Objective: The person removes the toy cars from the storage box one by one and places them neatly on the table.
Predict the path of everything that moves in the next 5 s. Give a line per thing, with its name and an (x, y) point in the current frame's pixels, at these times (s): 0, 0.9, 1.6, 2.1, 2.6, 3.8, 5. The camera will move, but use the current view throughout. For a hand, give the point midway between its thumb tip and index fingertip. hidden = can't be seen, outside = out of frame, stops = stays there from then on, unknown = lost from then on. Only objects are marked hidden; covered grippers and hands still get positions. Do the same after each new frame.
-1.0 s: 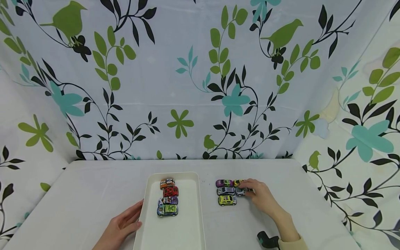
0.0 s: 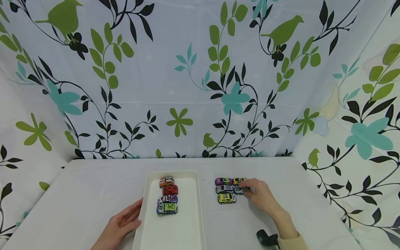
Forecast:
green and blue toy car: (167, 208) (167, 208) (167, 208) (167, 208) (166, 208) (170, 207) (194, 198)
right hand: (238, 189) (237, 187) (203, 181) (172, 186) (162, 203) (169, 207) (191, 197)

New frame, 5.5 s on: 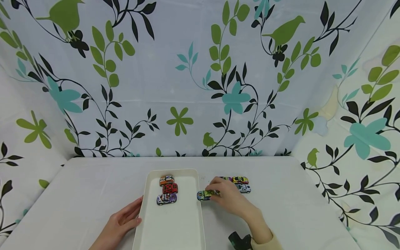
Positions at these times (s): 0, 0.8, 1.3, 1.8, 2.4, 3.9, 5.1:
green and blue toy car: (208, 195) (226, 197) (236, 197) (248, 195) (246, 198) stops
right hand: (205, 194) (223, 195) (235, 196) (244, 194) (243, 196) (231, 191) (162, 197)

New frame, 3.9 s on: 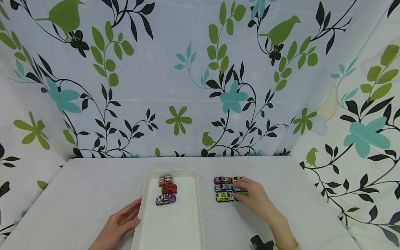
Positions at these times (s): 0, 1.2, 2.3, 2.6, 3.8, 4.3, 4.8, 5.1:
white and purple toy car: (166, 199) (165, 199) (175, 199) (180, 198) (203, 193) (210, 191) (223, 187) (230, 185)
right hand: (229, 190) (161, 197) (173, 199) (178, 199) (199, 192) (206, 190) (218, 186) (225, 184)

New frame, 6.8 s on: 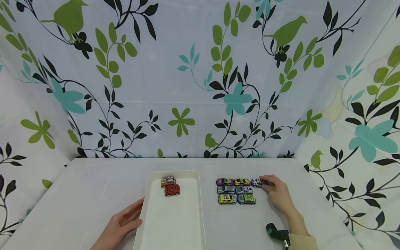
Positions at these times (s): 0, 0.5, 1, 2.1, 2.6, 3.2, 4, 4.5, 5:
right hand: (258, 181) (258, 181) (258, 181) (237, 176) (209, 175) (178, 175) (168, 187) (171, 191) (170, 193)

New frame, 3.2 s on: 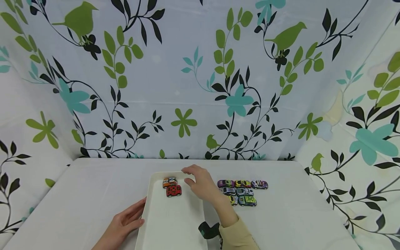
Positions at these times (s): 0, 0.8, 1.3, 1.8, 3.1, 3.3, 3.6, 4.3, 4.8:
red toy car: (174, 191) (174, 191) (174, 192) (175, 194) (201, 187) (204, 189) (211, 188) (229, 187) (243, 188)
right hand: (180, 175) (170, 187) (172, 191) (172, 193) (196, 185) (199, 187) (206, 187) (226, 185) (239, 186)

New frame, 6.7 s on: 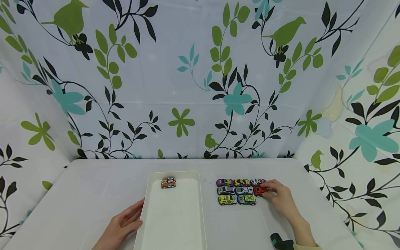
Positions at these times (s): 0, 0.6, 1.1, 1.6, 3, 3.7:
right hand: (258, 189) (258, 189) (257, 187) (244, 185) (169, 177) (165, 183)

